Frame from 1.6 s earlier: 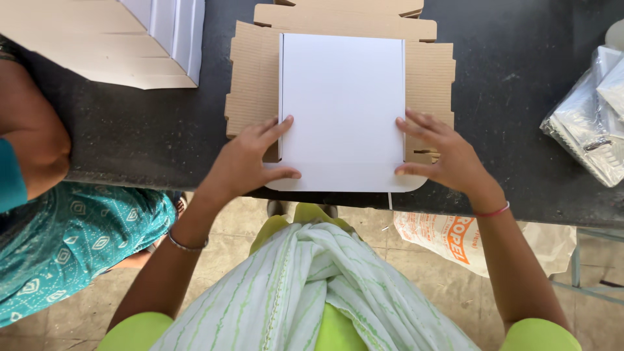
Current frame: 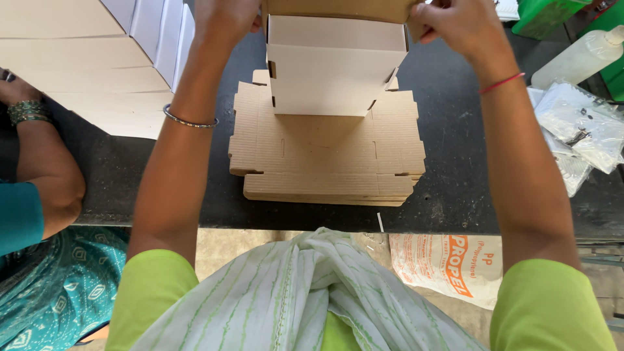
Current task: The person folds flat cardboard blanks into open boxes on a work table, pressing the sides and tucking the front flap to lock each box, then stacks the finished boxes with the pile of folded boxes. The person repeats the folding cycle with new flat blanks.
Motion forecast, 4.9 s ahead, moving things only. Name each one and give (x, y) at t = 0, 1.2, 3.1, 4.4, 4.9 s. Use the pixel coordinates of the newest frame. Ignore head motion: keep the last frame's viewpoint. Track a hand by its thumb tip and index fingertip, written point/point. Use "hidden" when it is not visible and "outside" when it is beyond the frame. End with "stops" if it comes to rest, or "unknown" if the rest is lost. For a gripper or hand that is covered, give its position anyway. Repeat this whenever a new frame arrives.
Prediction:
white cardboard box: (333, 60) (335, 64) (354, 89) outside outside
right hand: (420, 10)/(424, 10) (423, 21)/(422, 31) (416, 112)/(378, 129) outside outside

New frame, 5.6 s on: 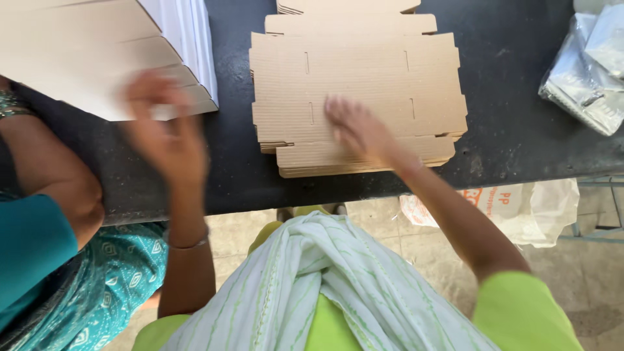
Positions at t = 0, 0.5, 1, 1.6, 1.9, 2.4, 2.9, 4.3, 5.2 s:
brown and white cardboard box blank: (357, 86) (357, 86) (369, 82) (357, 72) (353, 79) (373, 79) (358, 73) (354, 88) (353, 88)
left hand: (186, 93)/(164, 77) (272, 138)/(244, 115) (271, 132)/(251, 113) (277, 138)/(264, 121) (280, 146)/(264, 131) (348, 148)/(335, 117) (352, 144)/(336, 113) (307, 63)/(293, 30) (337, 32)/(323, 37)
right hand: (337, 133)/(329, 104) (458, 127)/(474, 112) (468, 113)/(463, 102) (514, 106)/(489, 95) (437, 121)/(435, 113) (398, 124)/(417, 91) (379, 123)/(370, 111) (399, 56)/(417, 24) (380, 24)/(387, 38)

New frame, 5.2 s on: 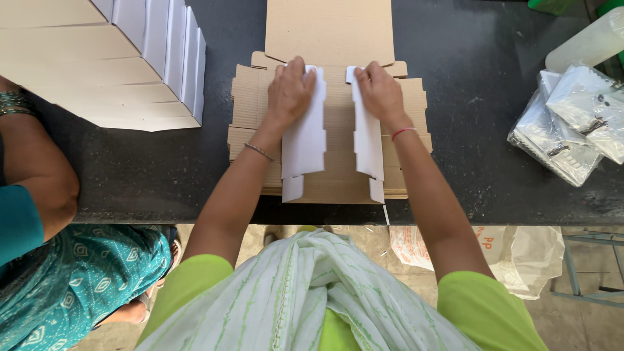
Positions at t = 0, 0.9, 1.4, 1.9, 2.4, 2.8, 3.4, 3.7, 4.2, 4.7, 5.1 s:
brown and white cardboard box blank: (331, 119) (331, 126) (333, 126) (335, 119) (338, 103) (343, 96) (341, 100) (339, 99) (351, 105) (351, 112) (355, 98)
left hand: (315, 69)/(305, 72) (186, 137)/(205, 137) (307, 216)/(301, 191) (302, 191)/(298, 165) (234, 68)/(261, 64) (266, 17)/(292, 27) (270, 21)/(297, 42) (281, 35)/(281, 37) (314, 91)/(288, 81) (303, 101)/(284, 87) (307, 102)/(283, 93)
right hand: (355, 65)/(364, 78) (463, 138)/(436, 144) (353, 214)/(359, 202) (340, 203)/(335, 181) (353, 161)/(347, 159) (354, 161)/(346, 157) (352, 161)/(343, 157) (352, 159)/(345, 156) (381, 158)/(374, 156) (382, 165)/(372, 160) (334, 162)/(338, 145)

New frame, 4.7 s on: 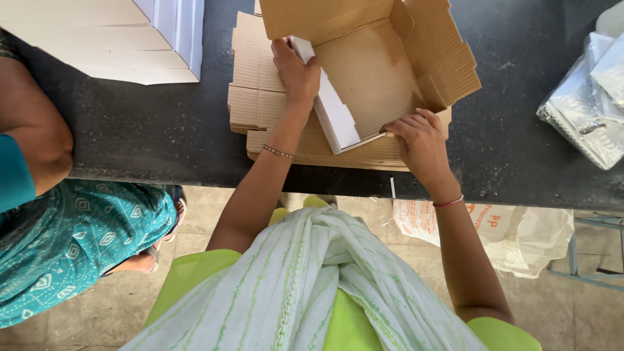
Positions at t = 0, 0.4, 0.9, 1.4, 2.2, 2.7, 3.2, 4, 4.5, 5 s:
brown and white cardboard box blank: (366, 73) (371, 56) (389, 54) (388, 63) (337, 70) (366, 65) (364, 66) (359, 58) (363, 62) (367, 63)
left hand: (313, 57)/(292, 40) (318, 58)/(291, 46) (378, 106)/(369, 89) (375, 109)/(357, 101) (340, 111)/(334, 97) (346, 106)/(333, 110) (354, 134)/(341, 125) (345, 100)/(353, 80) (360, 119)/(351, 116) (363, 116)/(354, 115)
right hand: (395, 134)/(385, 128) (343, 129)/(348, 109) (384, 116)/(389, 110) (379, 111)/(389, 115) (434, 92)/(425, 79) (425, 130)/(421, 108) (425, 127)/(406, 118) (413, 94)/(401, 71) (377, 121)/(386, 110) (375, 120)/(388, 110)

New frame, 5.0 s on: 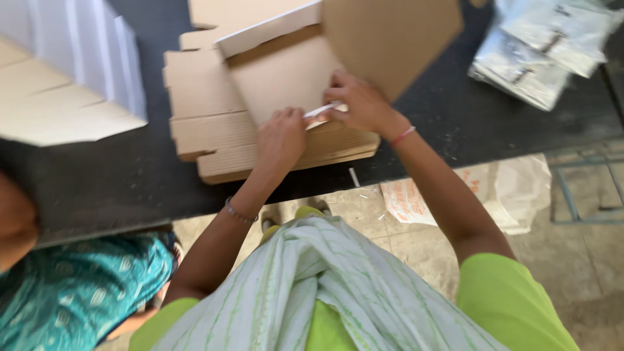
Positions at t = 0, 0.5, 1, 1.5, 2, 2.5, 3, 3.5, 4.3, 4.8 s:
brown and white cardboard box blank: (297, 68) (262, 83) (267, 86) (271, 84) (268, 83) (268, 77) (268, 77) (275, 77) (279, 93) (276, 86)
plastic-wrapped white square panel: (558, 24) (558, 24) (555, 24) (532, 18) (373, 57) (277, 79) (277, 89) (277, 89) hidden hidden
left hand: (308, 117)/(301, 118) (318, 142)/(317, 118) (322, 139)/(319, 127) (328, 137)/(325, 128) (336, 144)/(331, 116) (278, 204)/(277, 177) (178, 42)/(138, 8) unknown
right hand: (320, 118)/(331, 106) (469, 43)/(493, 21) (511, 60)/(537, 31) (508, 57)/(535, 33) (408, 90)/(408, 46) (290, 123)/(278, 103) (322, 17)/(325, 4) outside (347, 99)/(335, 83) (338, 137)/(331, 89)

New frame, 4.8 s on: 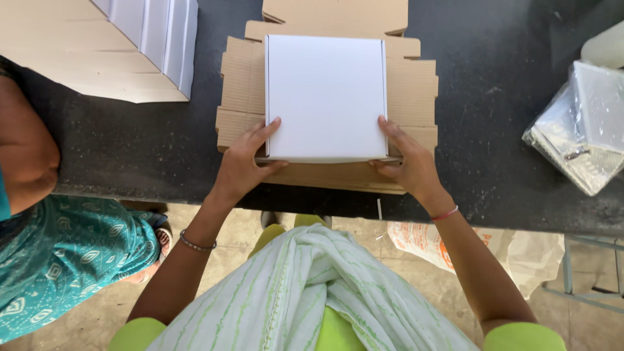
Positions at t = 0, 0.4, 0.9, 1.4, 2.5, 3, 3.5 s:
brown and white cardboard box blank: (326, 98) (340, 116) (338, 60) (339, 49) (335, 51) hidden hidden
left hand: (286, 164)/(278, 118) (276, 136)/(228, 60) (270, 21)/(248, 0) outside (271, 7)/(251, 19) unknown
right hand: (372, 164)/(381, 117) (414, 141)/(431, 83) (443, 49)/(452, 14) outside (430, 44)/(431, 46) (428, 66)/(443, 46) (431, 162)/(424, 145)

